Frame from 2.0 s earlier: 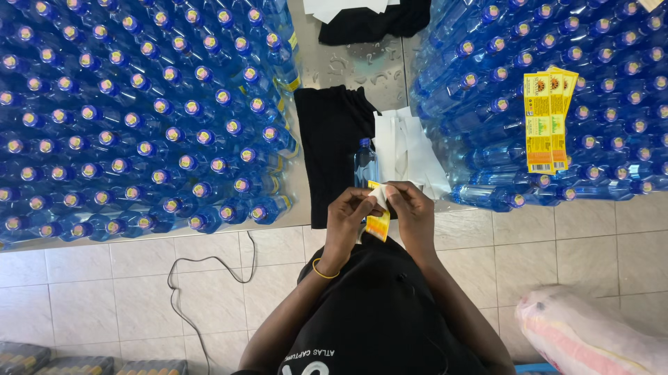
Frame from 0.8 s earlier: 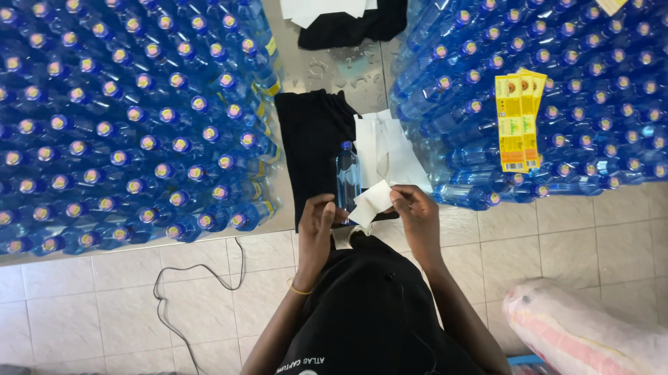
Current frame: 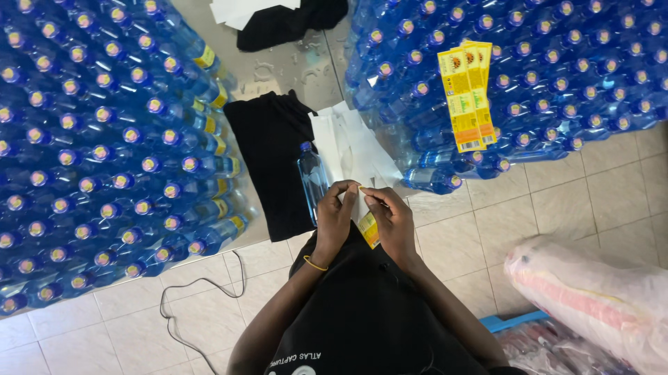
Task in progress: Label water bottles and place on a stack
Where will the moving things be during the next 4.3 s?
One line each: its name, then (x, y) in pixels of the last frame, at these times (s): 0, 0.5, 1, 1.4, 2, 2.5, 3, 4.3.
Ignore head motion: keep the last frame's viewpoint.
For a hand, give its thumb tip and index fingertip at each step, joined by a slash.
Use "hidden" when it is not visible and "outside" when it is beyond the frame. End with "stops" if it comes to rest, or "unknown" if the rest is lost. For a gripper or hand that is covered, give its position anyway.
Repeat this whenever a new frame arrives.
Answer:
yellow label: (365, 221) (423, 211) (334, 199) (307, 212) (324, 207) stops
white label backing strip: (360, 206) (353, 152) (346, 146) stops
left hand: (352, 188)/(358, 185) (327, 114)/(328, 113) (309, 183)/(330, 184) (291, 208)/(296, 203) (300, 219)/(282, 203) (309, 217)/(310, 220) (310, 212)/(307, 217) (315, 212)/(312, 218)
right hand: (371, 196)/(364, 189) (465, 227)/(461, 221) (348, 226)/(338, 225) (357, 226)/(348, 215) (342, 199)/(344, 197) (340, 211)/(345, 207) (334, 207)/(340, 205) (333, 205)/(341, 201)

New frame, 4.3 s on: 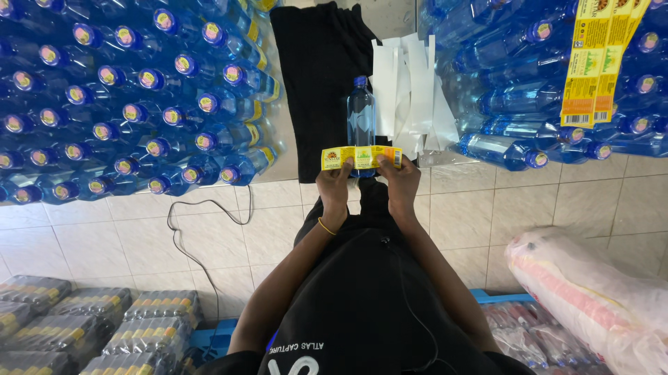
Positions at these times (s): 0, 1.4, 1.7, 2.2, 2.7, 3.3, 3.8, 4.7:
blue water bottle: (361, 124) (347, 148) (354, 155) (415, 134) (429, 182) (339, 169) (257, 131) hidden
yellow label: (361, 157) (399, 151) (392, 179) (365, 171) (376, 169) (312, 159) hidden hidden
left hand: (356, 159)/(350, 165) (356, 133)/(317, 111) (377, 152)/(331, 116) (394, 173)/(371, 124) (389, 185)/(372, 156) (339, 177)/(306, 147) (321, 197)/(288, 169) (524, 164)/(546, 147)
right hand: (376, 156)/(383, 153) (365, 202)/(390, 168) (371, 187)/(402, 150) (379, 180)/(393, 143) (364, 191)/(387, 147) (328, 176)/(328, 144) (268, 146)/(264, 112) (561, 141)/(579, 98)

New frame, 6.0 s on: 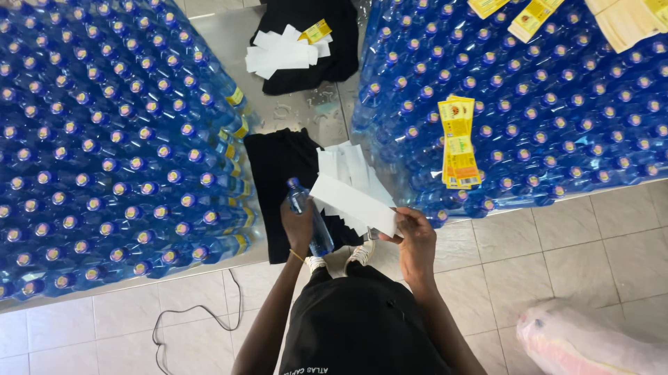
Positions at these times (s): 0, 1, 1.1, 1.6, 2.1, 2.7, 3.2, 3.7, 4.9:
blue water bottle: (311, 219) (299, 204) stops
yellow label: (353, 203) (317, 208) (314, 211) (307, 219) (304, 220) (325, 231) (330, 196) (321, 223) (324, 243)
white label backing strip: (353, 203) (318, 208) (315, 211) (308, 219) (306, 220) (327, 231) (331, 196) (322, 223) (325, 243)
left hand: (312, 200)/(294, 196) (304, 213)/(308, 211) (311, 219)/(312, 216) (305, 221)/(310, 216) (304, 220)/(308, 216) (301, 211)/(305, 200) (307, 224)/(297, 209) (319, 233)/(313, 218) (304, 218)/(308, 210)
right hand: (397, 217)/(398, 210) (324, 226)/(327, 210) (310, 222)/(314, 204) (308, 229)/(308, 210) (308, 230)/(306, 211) (335, 221)/(334, 212) (348, 209)/(392, 191) (316, 235)/(316, 211) (324, 224)/(325, 205)

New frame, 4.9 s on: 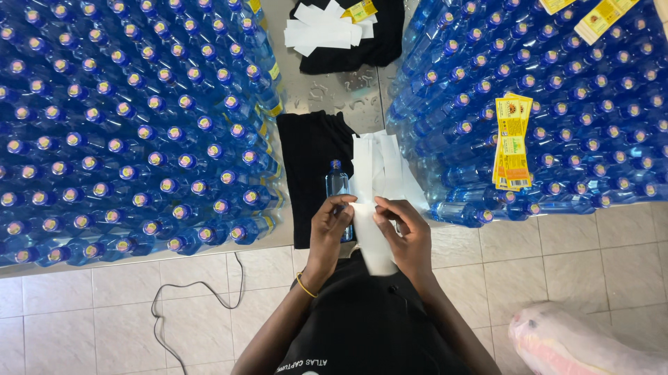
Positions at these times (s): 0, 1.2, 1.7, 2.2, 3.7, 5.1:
yellow label: (372, 235) (390, 199) (376, 211) (384, 211) (385, 225) (383, 217)
white label backing strip: (372, 235) (390, 199) (376, 211) (384, 211) (386, 225) (384, 214)
left hand: (349, 208)/(353, 200) (371, 227)/(361, 202) (377, 223)/(364, 204) (375, 207)/(374, 201) (380, 212)/(383, 207) (376, 212)/(369, 203)
right hand: (374, 216)/(376, 198) (432, 187)/(434, 184) (371, 229)/(372, 205) (377, 225)/(385, 195) (403, 212)/(395, 211) (405, 214)/(400, 212)

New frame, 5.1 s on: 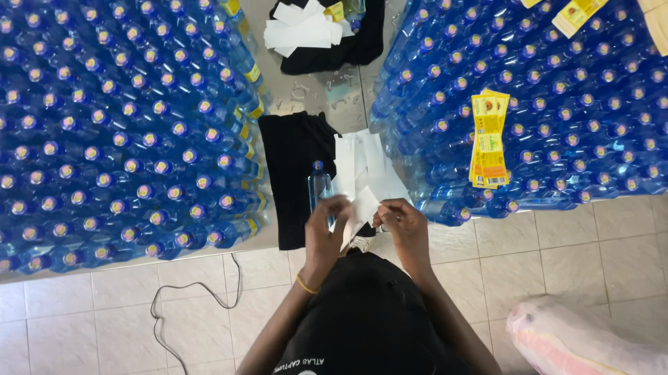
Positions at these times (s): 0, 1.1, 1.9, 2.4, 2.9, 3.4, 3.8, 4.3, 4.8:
blue water bottle: (320, 193) (320, 193) (320, 193) (320, 193) (320, 193) (320, 193) (320, 193) (312, 217) (333, 220)
yellow label: (360, 214) (468, 236) (327, 199) (323, 225) (323, 225) (324, 225) (324, 225) (335, 234) (358, 237)
white label backing strip: (360, 211) (370, 164) (384, 174) (384, 174) hidden hidden hidden hidden hidden
left hand: (352, 210)/(346, 200) (345, 144)/(349, 148) (312, 206)/(312, 202) (314, 226)/(310, 228) (316, 226)/(312, 230) (316, 226)/(312, 230) (321, 227)/(312, 228) (320, 212)/(312, 202) (361, 227)/(336, 205)
right hand: (382, 210)/(378, 208) (508, 269)/(509, 263) (356, 226)/(346, 227) (338, 226)/(342, 229) (336, 225)/(343, 225) (336, 225)/(343, 224) (326, 230)/(344, 219) (334, 257)/(369, 215) (344, 245)/(361, 213)

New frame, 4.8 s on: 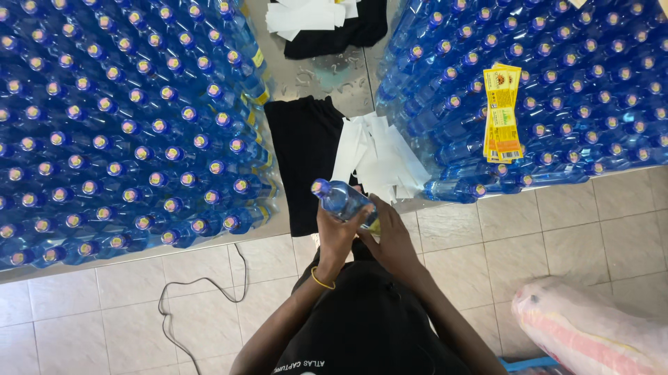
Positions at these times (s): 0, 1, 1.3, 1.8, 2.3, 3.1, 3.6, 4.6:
blue water bottle: (347, 203) (354, 197) (325, 206) (325, 131) (267, 112) (256, 116) stops
yellow label: (372, 220) (330, 211) (320, 185) (306, 145) (291, 137) (271, 127) stops
black cloth: (305, 154) (305, 154) (305, 154) (316, 167) (336, 150) (348, 154) (388, 160) (388, 160)
pile of white backing papers: (378, 156) (378, 156) (378, 156) (378, 156) (378, 156) (402, 152) (436, 158) (436, 158)
yellow label: hidden hidden hidden hidden hidden hidden (503, 118) (520, 145)
left hand: (375, 209)/(348, 188) (354, 221)/(328, 193) (346, 219)/(325, 193) (309, 140)/(284, 124) (322, 151)/(308, 133) (355, 175)/(330, 159) (361, 180)/(354, 162) (406, 83)/(389, 50)
right hand: (357, 229)/(373, 196) (330, 227)/(339, 163) (315, 235)/(324, 186) (318, 152)/(334, 134) (287, 133)/(301, 104) (374, 172)/(374, 153) (456, 174)/(451, 155) (554, 190)/(559, 181)

